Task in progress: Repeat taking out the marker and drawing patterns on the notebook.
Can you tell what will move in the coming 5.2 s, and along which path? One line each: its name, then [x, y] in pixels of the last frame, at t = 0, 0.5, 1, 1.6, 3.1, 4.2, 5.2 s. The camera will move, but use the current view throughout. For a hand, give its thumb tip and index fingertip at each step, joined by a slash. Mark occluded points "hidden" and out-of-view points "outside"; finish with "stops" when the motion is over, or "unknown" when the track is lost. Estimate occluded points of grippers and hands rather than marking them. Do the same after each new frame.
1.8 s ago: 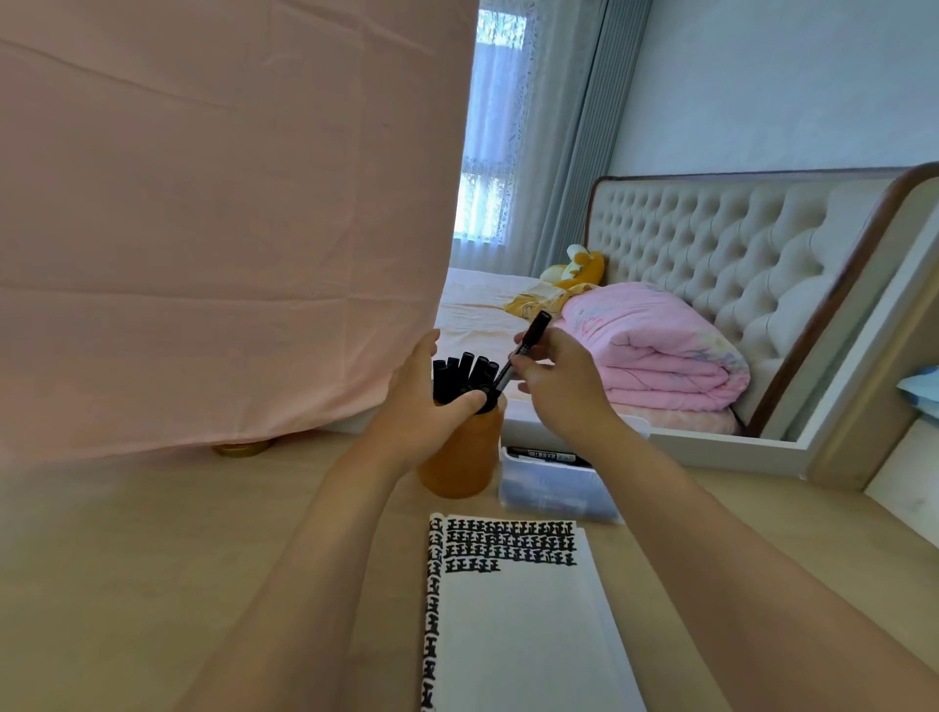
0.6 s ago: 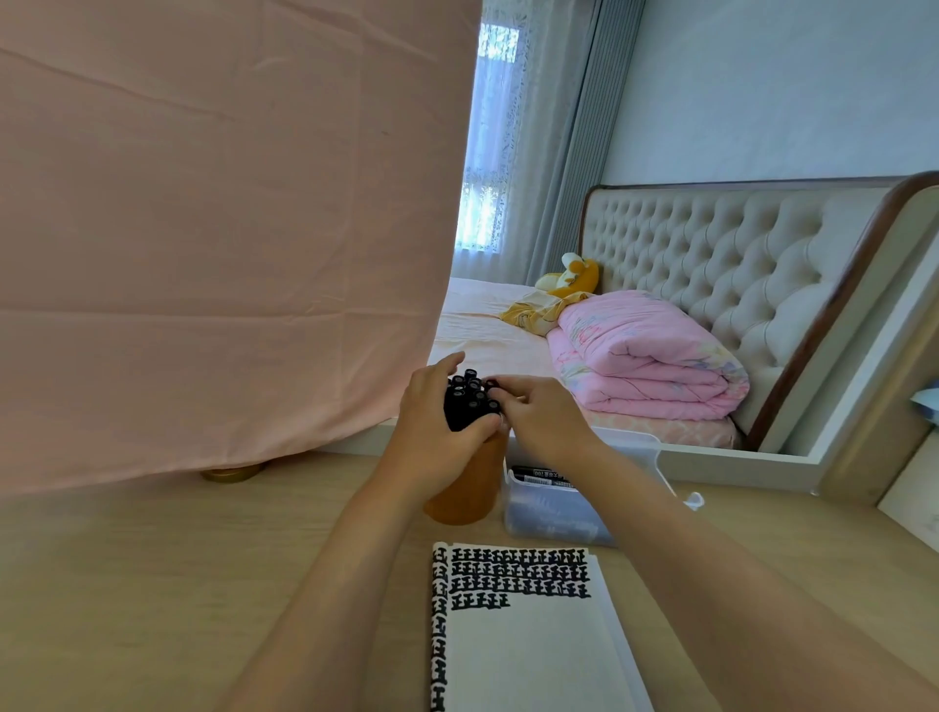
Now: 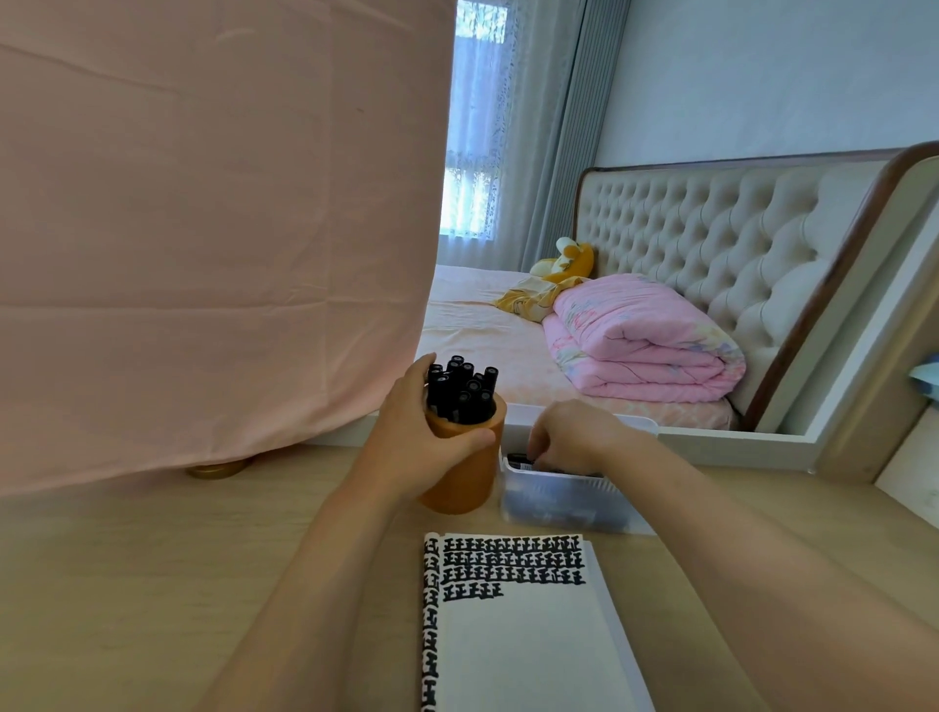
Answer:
black marker: [528, 462] [547, 426] [604, 502] [535, 589] [576, 577] [588, 596] [589, 598]
black marker cap: hidden [522, 416] [529, 488] [478, 560] [397, 564] [397, 578] [397, 578]
left hand: [494, 432]/[438, 349] [497, 433]/[434, 346] [522, 449]/[532, 409] [491, 568]/[498, 538] [408, 564]/[414, 532] [506, 700]/[522, 651] [509, 698]/[525, 649]
right hand: [535, 466]/[528, 459] [543, 430]/[542, 422] [584, 503]/[580, 493] [518, 558]/[496, 540] [564, 519]/[515, 502] [521, 576]/[535, 588] [519, 576]/[535, 585]

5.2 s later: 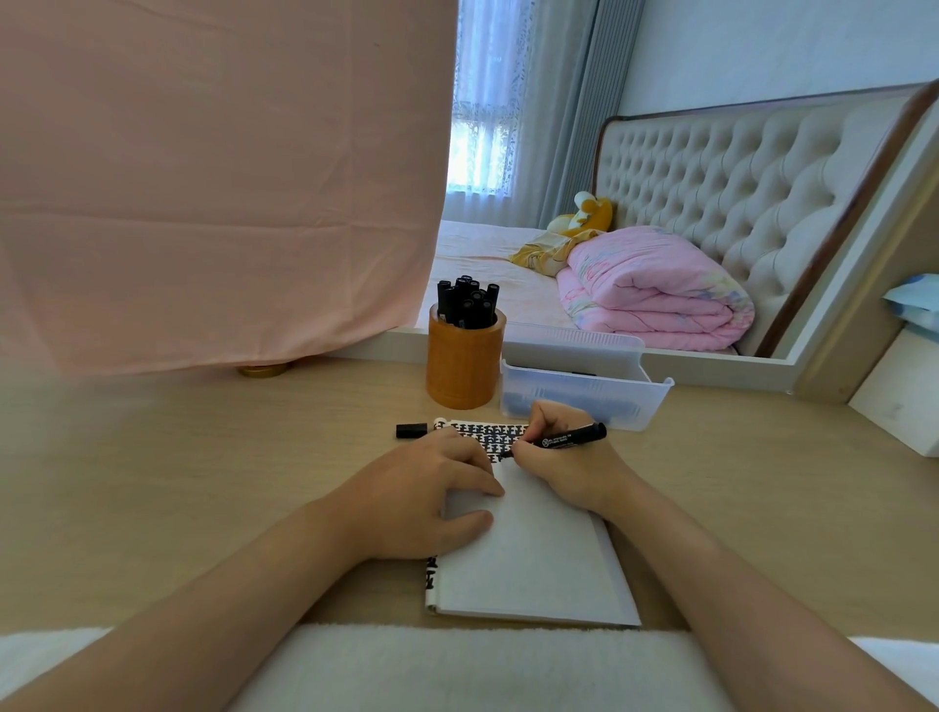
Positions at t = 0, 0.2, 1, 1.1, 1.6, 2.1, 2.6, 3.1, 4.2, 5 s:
black marker: [559, 440] [559, 443] [560, 415] [562, 410] [523, 402] [497, 433] [493, 434] [490, 430] [504, 282] hidden
black marker: [560, 371] [560, 371] [560, 371] [560, 371] [560, 371] [560, 371] [560, 371] [560, 371] [560, 371] [532, 365]
black marker cap: [411, 430] [411, 430] [417, 430] [417, 430] [414, 418] [438, 428] [448, 435] [451, 425] [512, 259] hidden
left hand: [495, 511]/[511, 488] [495, 512]/[511, 486] [467, 451]/[484, 440] [439, 429]/[459, 411] [416, 422]/[425, 408] [446, 437]/[461, 418] [455, 437]/[471, 434] [459, 425]/[476, 424] [479, 314]/[447, 260] [495, 327]/[455, 261]
right hand: [510, 444]/[522, 450] [504, 449]/[515, 453] [522, 415]/[514, 403] [532, 406]/[512, 388] [521, 417]/[513, 401] [502, 434]/[489, 419] [498, 439]/[484, 417] [486, 429]/[467, 420] [495, 292]/[503, 260] [552, 355]/[526, 359]

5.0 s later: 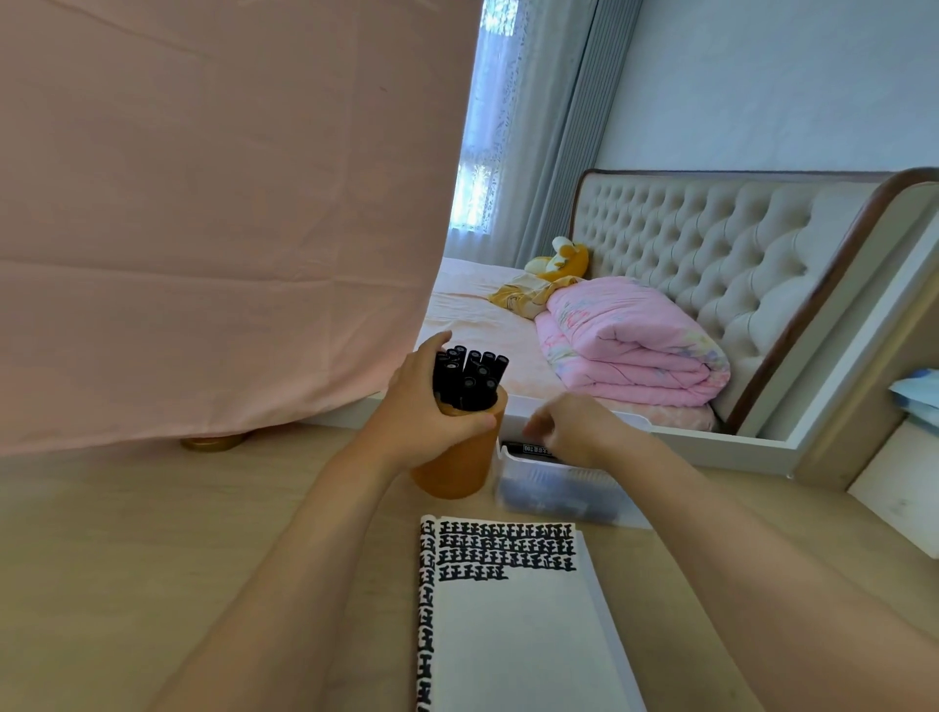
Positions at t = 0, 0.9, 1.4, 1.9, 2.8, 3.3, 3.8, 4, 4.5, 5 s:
black marker: [534, 451] [570, 419] [625, 459] [577, 517] [501, 567] [524, 538] [526, 513] [544, 510] [593, 577] [601, 579]
black marker cap: [514, 446] [534, 418] [553, 434] [515, 501] [454, 543] [380, 506] [384, 539] [382, 544] [394, 552] [394, 552]
left hand: [499, 413]/[453, 329] [498, 416]/[449, 327] [567, 432]/[577, 404] [520, 512]/[525, 488] [456, 544]/[476, 531] [385, 508]/[403, 496] [406, 534]/[408, 519] [423, 520]/[422, 498] [536, 666]/[531, 626] [532, 681]/[527, 626]
right hand: [553, 435]/[523, 435] [575, 435]/[570, 417] [599, 469]/[620, 461] [528, 494]/[510, 481] [476, 533]/[459, 531] [506, 517]/[491, 502] [530, 503]/[493, 512] [555, 506]/[502, 458] [540, 555]/[537, 544] [531, 555]/[548, 567]

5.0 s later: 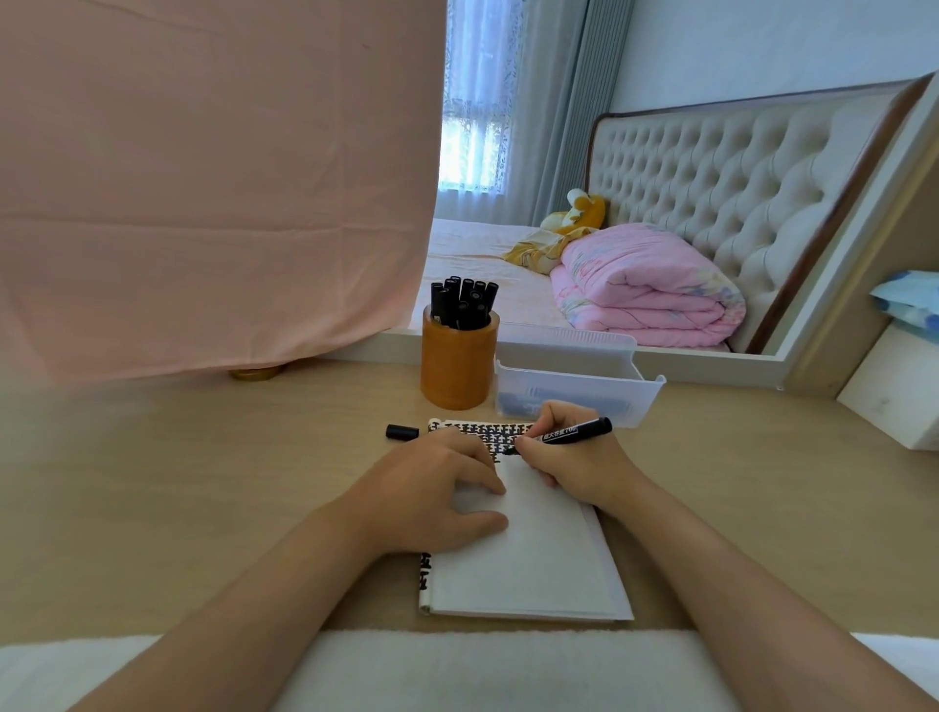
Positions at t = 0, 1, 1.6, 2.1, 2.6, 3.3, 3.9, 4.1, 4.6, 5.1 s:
black marker: [562, 436] [565, 441] [564, 442] [560, 429] [531, 433] [510, 423] [495, 434] [496, 431] [488, 427] [543, 310]
black marker cap: [402, 432] [402, 432] [402, 432] [401, 432] [400, 433] [446, 419] [459, 433] [461, 429] [455, 411] [565, 271]
left hand: [511, 516]/[511, 486] [512, 518]/[512, 486] [512, 516]/[512, 485] [468, 441]/[479, 436] [406, 426]/[404, 420] [451, 428]/[455, 411] [464, 432]/[478, 439] [467, 430]/[486, 427] [468, 423]/[473, 399] [462, 299]/[424, 255]
right hand: [517, 439]/[530, 446] [515, 445]/[527, 450] [515, 450]/[528, 454] [522, 427]/[516, 417] [540, 409]/[501, 394] [507, 427]/[499, 409] [496, 439]/[485, 420] [496, 433]/[486, 420] [491, 426]/[473, 414] [539, 306]/[539, 290]

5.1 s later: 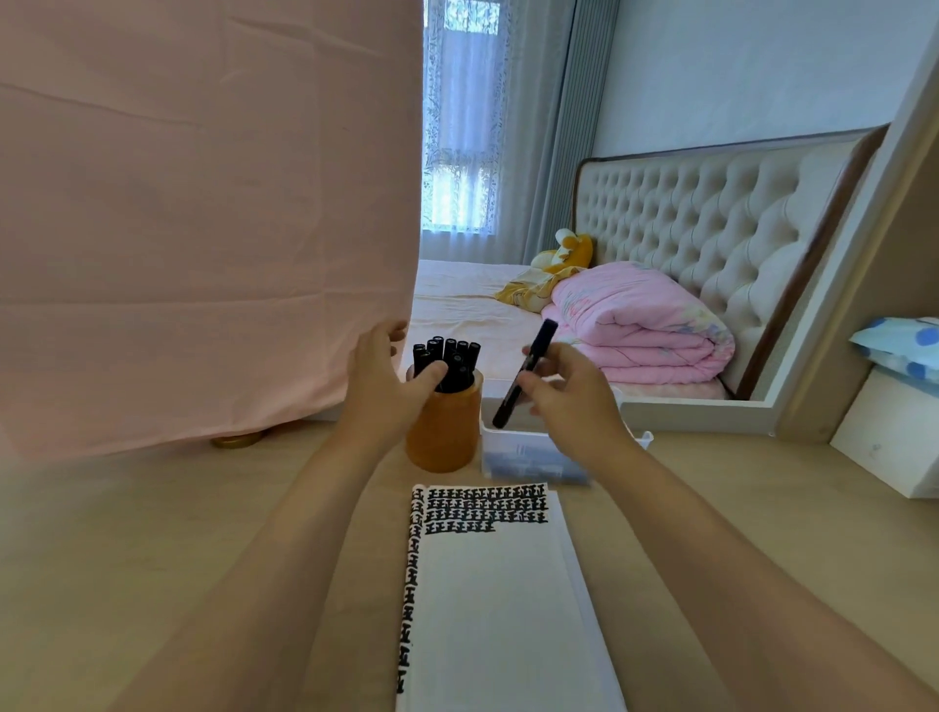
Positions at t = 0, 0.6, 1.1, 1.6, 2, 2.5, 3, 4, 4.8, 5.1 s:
black marker: [524, 374] [480, 343] [468, 354] [468, 354] [468, 354] hidden hidden hidden hidden hidden
black marker: hidden hidden hidden hidden [532, 396] [539, 414] [498, 493] [496, 506] [524, 480] [521, 487]
black marker cap: [543, 336] [489, 325] [469, 347] [469, 347] [469, 347] hidden hidden hidden hidden hidden
black marker cap: hidden hidden hidden hidden hidden [497, 421] [472, 492] [469, 505] [390, 502] [390, 505]
left hand: [442, 364]/[404, 321] [454, 377]/[427, 327] [472, 399]/[433, 317] [476, 400]/[432, 322] [477, 376]/[447, 310] [504, 430]/[513, 408] [483, 500]/[493, 472] [474, 506]/[479, 492] [402, 495]/[401, 484] [411, 473]/[417, 463]
right hand: [519, 371]/[519, 355] [468, 354]/[473, 303] [509, 383]/[489, 376] [522, 434]/[515, 442] [535, 359]/[514, 357] [599, 404]/[580, 392] [507, 492]/[480, 486] [497, 502]/[479, 498] [524, 487]/[506, 477] [540, 488]/[502, 457]

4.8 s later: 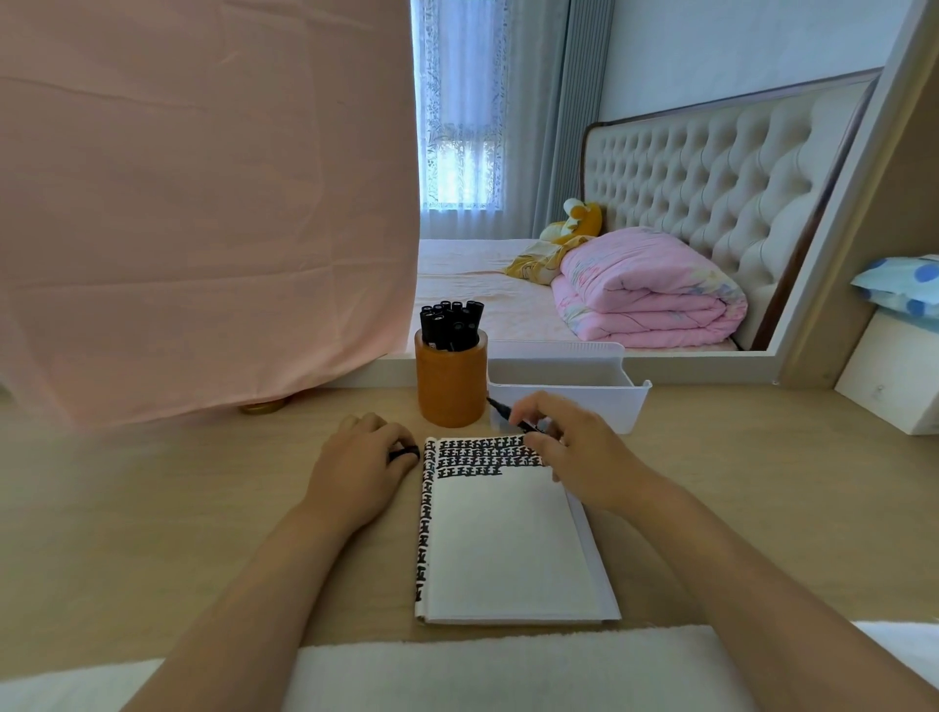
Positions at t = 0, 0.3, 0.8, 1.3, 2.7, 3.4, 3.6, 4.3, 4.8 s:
black marker: [525, 424] [523, 431] [550, 449] [553, 448] [555, 455] [558, 426] [547, 434] [505, 436] [492, 455]
black marker cap: [403, 451] [403, 453] [403, 456] [403, 456] [403, 456] [404, 455] [405, 455] [429, 435] [443, 455]
left hand: [415, 446]/[414, 437] [421, 423]/[427, 416] [503, 516]/[510, 491] [506, 527]/[511, 491] [508, 526]/[513, 490] [449, 452]/[465, 435] [405, 447]/[411, 422] [430, 443]/[444, 422] [451, 457]/[466, 439]
right hand: [526, 431]/[508, 421] [541, 432]/[504, 404] [510, 456]/[513, 447] [511, 455]/[522, 459] [510, 463]/[523, 467] [523, 433]/[513, 422] [525, 436]/[499, 417] [505, 441]/[496, 423] [488, 467]/[479, 442]

